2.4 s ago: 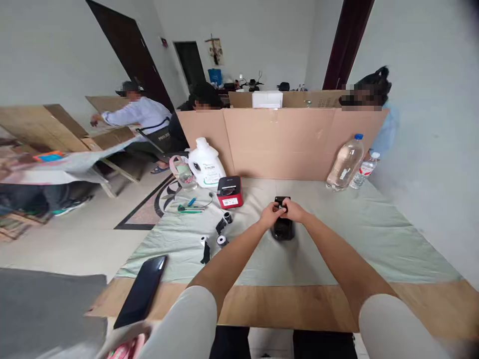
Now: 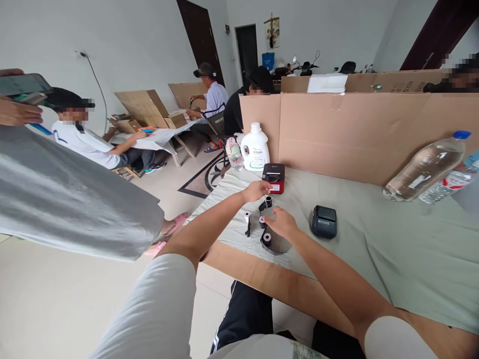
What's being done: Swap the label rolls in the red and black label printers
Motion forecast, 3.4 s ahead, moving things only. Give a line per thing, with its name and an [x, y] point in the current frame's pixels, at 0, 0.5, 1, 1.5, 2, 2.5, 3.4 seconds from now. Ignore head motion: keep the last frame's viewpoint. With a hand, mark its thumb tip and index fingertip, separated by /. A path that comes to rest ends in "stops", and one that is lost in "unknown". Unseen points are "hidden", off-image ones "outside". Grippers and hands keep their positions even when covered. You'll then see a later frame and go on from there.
black and white label roll: [263, 221] [287, 215] [347, 228] [324, 210] hidden hidden hidden
left hand: [270, 192]/[273, 190] [290, 193]/[290, 191] [325, 218]/[329, 206] [328, 197]/[326, 200] [324, 199]/[325, 198] [320, 211]/[324, 197] [314, 209]/[325, 206]
right hand: [264, 217]/[271, 215] [287, 213]/[286, 213] [343, 229]/[343, 223] [327, 213]/[324, 209] [325, 212]/[323, 210] [324, 210]/[325, 214] [324, 226]/[323, 217]

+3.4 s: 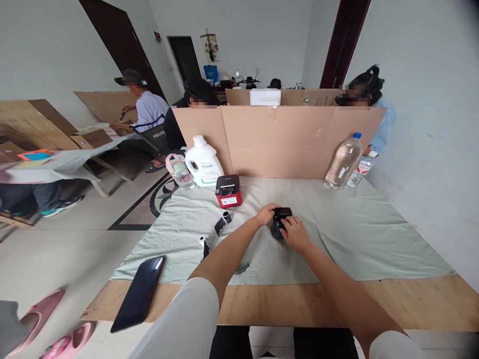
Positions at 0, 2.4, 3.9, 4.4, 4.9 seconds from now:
black label printer: [280, 222] [279, 218] [339, 201] stops
red label printer: [228, 190] [228, 190] [228, 191] [264, 193] [286, 219]
left hand: [272, 213]/[282, 208] [267, 214]/[271, 219] [217, 188]/[222, 192] [256, 188]/[256, 188] [278, 216]/[276, 213]
right hand: [282, 228]/[280, 220] [271, 231]/[282, 212] unknown

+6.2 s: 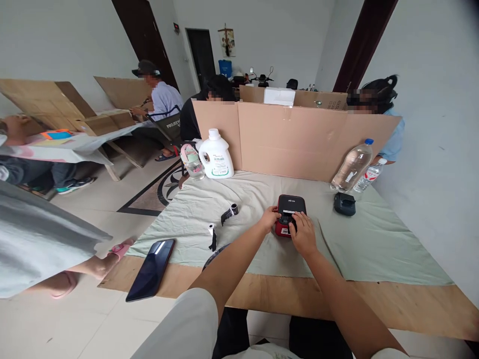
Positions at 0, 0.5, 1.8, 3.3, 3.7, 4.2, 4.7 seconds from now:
thin white label roll with black strip: [212, 233] [212, 233] [212, 233] [212, 233] [213, 233] [276, 217] [281, 222]
left hand: [281, 216]/[280, 207] [283, 216]/[282, 202] [278, 197]/[277, 194] [223, 212]/[221, 207] [217, 230]/[213, 223] [273, 213]/[268, 208] [283, 220]/[278, 213]
right hand: [291, 223]/[292, 215] [292, 223]/[292, 216] [289, 215]/[289, 212] [284, 227]/[284, 229] [281, 233]/[279, 234] [280, 239]/[286, 216] [288, 229]/[281, 224]

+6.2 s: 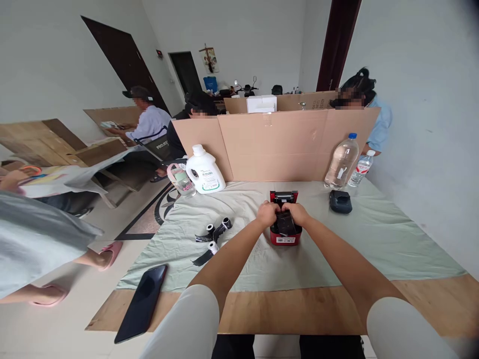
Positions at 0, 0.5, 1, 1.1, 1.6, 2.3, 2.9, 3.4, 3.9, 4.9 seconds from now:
red label printer: [284, 221] [284, 221] [284, 221] [284, 221] [283, 221] [284, 223] [285, 222] [285, 222] [285, 223] [230, 198]
thin white label roll with black strip: [284, 217] [287, 221] [282, 228] [282, 228] [283, 229] hidden hidden hidden hidden hidden
left hand: [273, 215]/[280, 214] [275, 219]/[281, 221] [273, 217]/[280, 221] [270, 211]/[277, 213] [276, 201]/[282, 193] [274, 216]/[285, 216] [283, 229]/[285, 224] [280, 226]/[285, 220] [279, 218]/[277, 213] [224, 195]/[223, 192]
right hand: [286, 214]/[282, 213] [290, 219]/[282, 218] [288, 239]/[281, 226] [286, 239]/[280, 226] [291, 238]/[282, 229] [289, 240]/[282, 232] [290, 238]/[287, 222] [289, 240]/[286, 224] [295, 225]/[295, 216] [232, 199]/[233, 193]

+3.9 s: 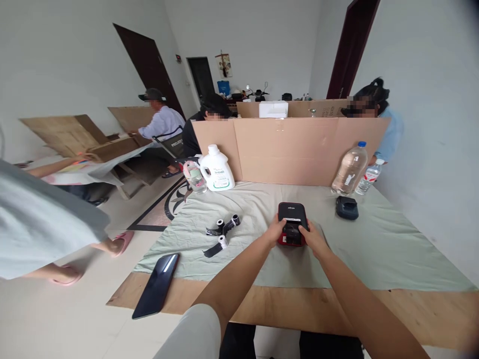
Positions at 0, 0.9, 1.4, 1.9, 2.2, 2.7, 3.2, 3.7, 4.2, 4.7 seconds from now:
black label printer: [347, 207] [347, 207] [347, 207] [346, 206] [324, 208] [286, 233] [284, 231] [285, 231] stops
red label printer: [292, 223] [240, 197] stops
left hand: [286, 218]/[285, 213] [234, 193]/[233, 190] [276, 201]/[275, 196] unknown
right hand: [301, 225]/[301, 217] [241, 197]/[243, 192] [313, 205]/[314, 200] [349, 211]/[353, 209] [327, 217]/[333, 209] [290, 244]/[297, 232] [288, 246]/[285, 231] stops

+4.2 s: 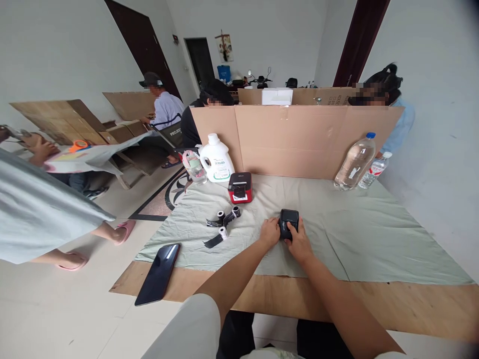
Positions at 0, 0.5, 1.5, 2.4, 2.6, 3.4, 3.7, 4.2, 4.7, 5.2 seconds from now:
label roll with long black strip: [222, 234] [222, 234] [222, 234] [222, 234] [222, 234] [218, 229] [229, 218] [283, 220] [290, 217] [290, 217]
black and white label roll: hidden hidden hidden hidden hidden [258, 228] [227, 251] [229, 243] stops
left hand: [277, 225]/[282, 219] [276, 226]/[281, 219] [282, 198]/[282, 205] [245, 244]/[247, 235] [225, 236]/[219, 226] [219, 222]/[214, 221] [227, 214]/[223, 214] [282, 215]/[277, 215] [289, 216]/[287, 212] [289, 218]/[289, 215]
right hand: [289, 239]/[287, 224] [289, 240]/[287, 223] [292, 227]/[291, 217] [289, 221]/[286, 217] [290, 222]/[287, 219] [260, 233]/[257, 225] [230, 261]/[223, 243] [288, 236]/[288, 227] [298, 229]/[291, 225] [296, 228]/[290, 224]

